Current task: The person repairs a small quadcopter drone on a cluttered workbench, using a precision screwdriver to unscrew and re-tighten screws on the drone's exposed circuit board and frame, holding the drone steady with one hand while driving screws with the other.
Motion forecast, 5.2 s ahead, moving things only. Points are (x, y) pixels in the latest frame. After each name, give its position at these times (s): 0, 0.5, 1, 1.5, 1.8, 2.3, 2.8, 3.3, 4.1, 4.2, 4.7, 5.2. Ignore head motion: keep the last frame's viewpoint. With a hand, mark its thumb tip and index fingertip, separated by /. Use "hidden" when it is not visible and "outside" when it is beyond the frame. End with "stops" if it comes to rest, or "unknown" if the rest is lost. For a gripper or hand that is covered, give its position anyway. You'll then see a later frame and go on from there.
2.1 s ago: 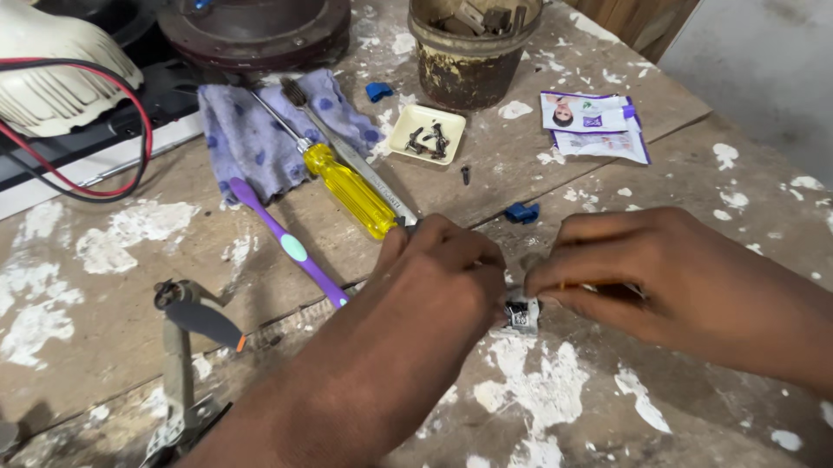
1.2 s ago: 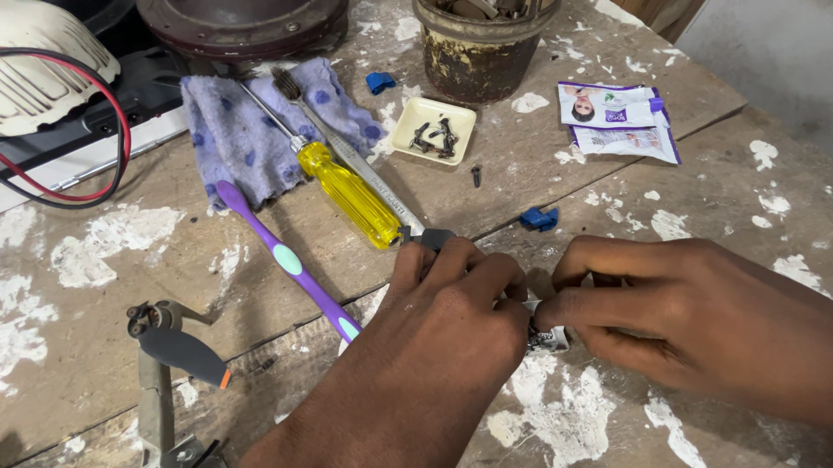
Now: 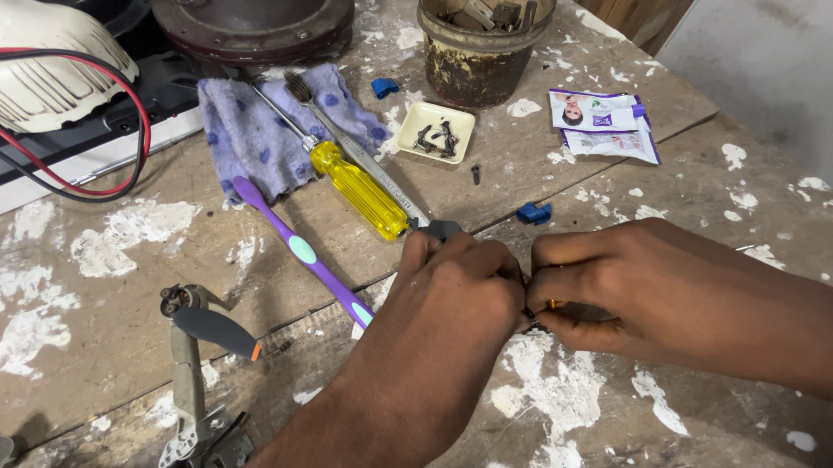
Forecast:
orange precision screwdriver: (556, 304) (595, 272) (605, 253) (636, 326) (422, 455) outside outside outside outside (205, 455) (220, 467) (234, 453)
gray quadcopter drone with exposed circuit board: (208, 452) (208, 452) (208, 452) (208, 452) (208, 452) (208, 452) outside outside outside outside outside outside
left hand: (462, 336)/(505, 320) (523, 315)/(527, 301) (554, 309)/(558, 280) (458, 447)/(508, 385) unknown
right hand: (556, 338)/(552, 316) (549, 315)/(539, 302) (565, 285)/(562, 280) (547, 296)/(520, 293) outside/(325, 449) outside outside/(165, 448) outside/(164, 467) (202, 417)/(144, 401) (260, 398)/(190, 406) (268, 424)/(215, 422) (289, 438)/(248, 419)

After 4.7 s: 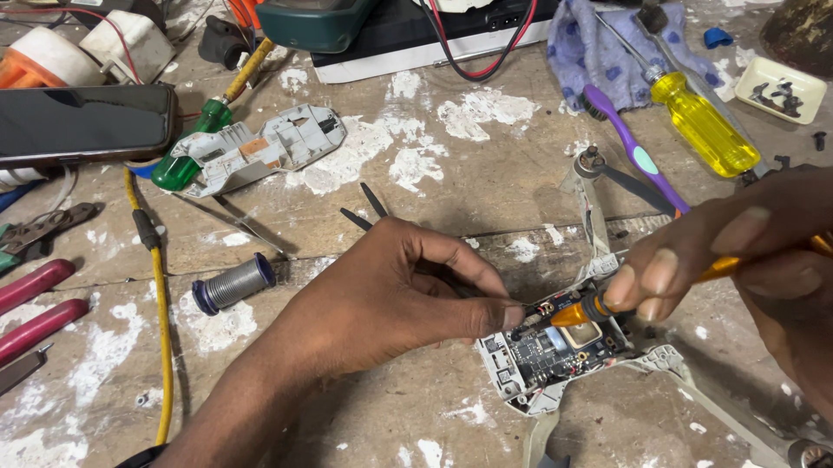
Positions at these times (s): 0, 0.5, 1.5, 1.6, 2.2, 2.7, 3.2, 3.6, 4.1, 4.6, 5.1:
orange precision screwdriver: (677, 279) (671, 278) (659, 285) (653, 286) (663, 263) (671, 262) (669, 253) (669, 256) (666, 265) (668, 272) (638, 290)
left hand: (510, 321)/(502, 313) (512, 329)/(504, 312) (509, 290)/(501, 288) (507, 287)/(501, 284) (504, 287)/(504, 277) (506, 311)/(508, 305) (503, 313)/(514, 305) (502, 307)/(509, 307) (499, 306)/(510, 306) (504, 304)/(509, 312) (495, 335)/(513, 310)
right hand: (763, 254)/(718, 237) (766, 272)/(724, 249) (730, 268)/(718, 220) (738, 266)/(727, 220) (751, 237)/(713, 219) (759, 220)/(713, 180) (786, 255)/(747, 220) (758, 238)/(712, 193) (751, 237)/(712, 198) (750, 243)/(710, 201) (647, 268)/(635, 217)

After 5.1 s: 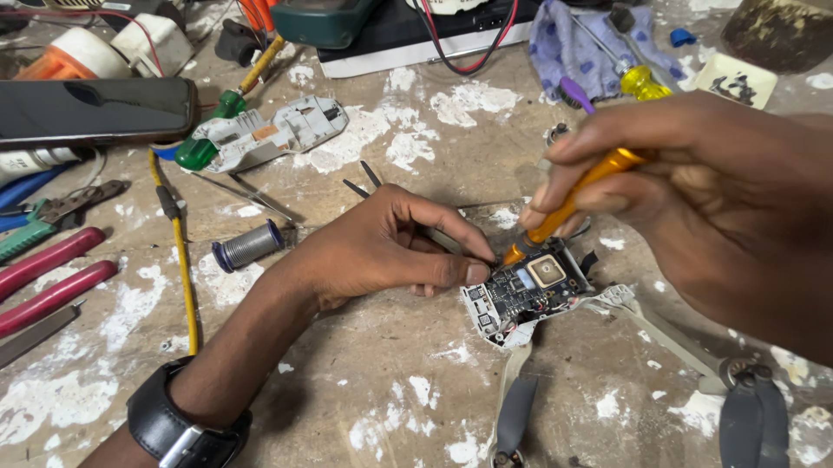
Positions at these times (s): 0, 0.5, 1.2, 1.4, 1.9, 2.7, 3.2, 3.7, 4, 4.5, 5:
orange precision screwdriver: (569, 204) (498, 209) (473, 228) (475, 220) (492, 214) (484, 220) (500, 222) (485, 214) (497, 197) (495, 212) (498, 193)
left hand: (472, 277)/(490, 261) (460, 278)/(480, 264) (469, 271)/(482, 253) (467, 266)/(478, 252) (475, 270)/(487, 248) (474, 278)/(472, 269) (476, 279)/(470, 273) (476, 267)/(474, 258) (475, 255)/(483, 252) (473, 277)/(476, 232) (481, 258)/(470, 232)
right hand: (576, 188)/(562, 145) (494, 228)/(493, 151) (484, 236)/(460, 196) (466, 215)/(436, 195) (482, 251)/(482, 230) (473, 249)/(482, 235) (490, 259)/(469, 270) (469, 268)/(470, 247) (497, 236)/(456, 231) (499, 249)/(476, 231) (486, 246)/(479, 223)

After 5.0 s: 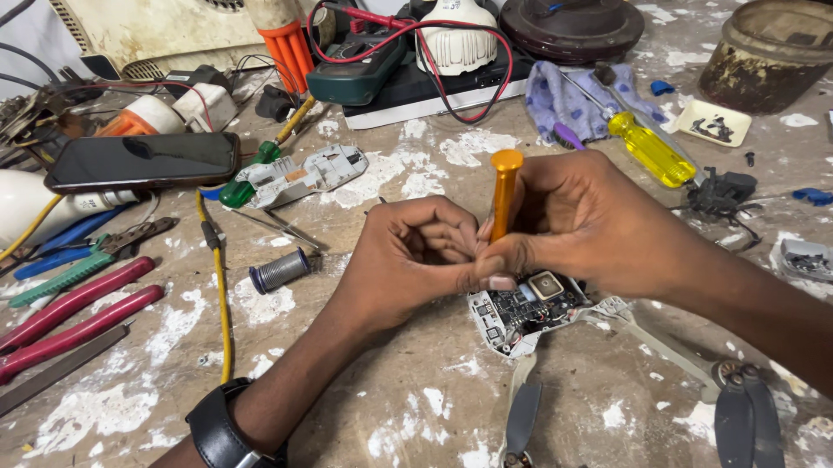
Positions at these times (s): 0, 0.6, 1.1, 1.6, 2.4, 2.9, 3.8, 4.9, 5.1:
orange precision screwdriver: (501, 212) (507, 222) (497, 216) (504, 217) (502, 217) (494, 217) (497, 219) (495, 214) (529, 157)
left hand: (489, 274)/(478, 251) (480, 277)/(493, 229) (486, 274)/(491, 248) (482, 264)/(482, 257) (485, 272)/(485, 264) (488, 274)/(492, 250) (491, 283)/(487, 265) (494, 287)/(481, 271) (494, 292)/(494, 261)
right hand: (493, 260)/(486, 240) (520, 232)/(492, 225) (489, 248)/(472, 238) (501, 237)/(479, 228) (502, 243)/(480, 233) (489, 258)/(481, 230) (504, 247)/(489, 223) (500, 241)/(476, 232) (520, 183)/(499, 176)

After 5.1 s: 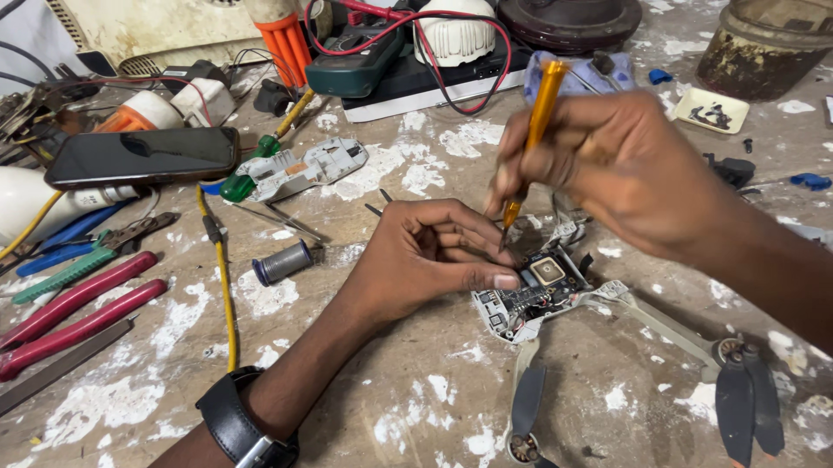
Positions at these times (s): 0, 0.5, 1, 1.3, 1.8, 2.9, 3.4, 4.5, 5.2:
orange precision screwdriver: (532, 143) (544, 221) (549, 224) (549, 224) (558, 229) (570, 224) (599, 167) stops
left hand: (498, 279)/(498, 248) (523, 335)/(507, 258) (524, 320)/(530, 250) (528, 318)/(525, 252) (526, 320)/(515, 255) (546, 303)/(527, 254) stops
right hand: (523, 169)/(503, 163) (539, 266)/(536, 244) (556, 274)/(557, 251) (559, 270)/(549, 252) (569, 281)/(533, 243) (576, 245)/(559, 243) (605, 178)/(589, 162) (598, 178)/(583, 159) (584, 194)/(598, 170)

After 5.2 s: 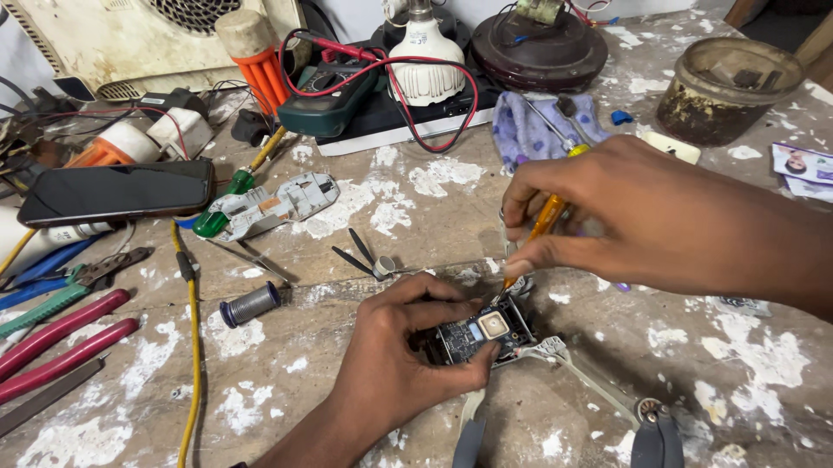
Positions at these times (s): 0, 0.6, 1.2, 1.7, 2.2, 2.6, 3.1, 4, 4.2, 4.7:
orange precision screwdriver: (538, 231) (513, 263) (508, 272) (507, 282) (510, 276) (508, 280) (509, 277) (517, 254) stops
right hand: (522, 260)/(538, 233) (539, 252)/(519, 249) (568, 272)/(565, 263) (561, 275)/(550, 257) (571, 278)/(562, 262) (571, 285)/(553, 285) (571, 274)/(555, 257) (557, 272)/(515, 251) (556, 275)/(523, 257) (553, 277)/(514, 260)

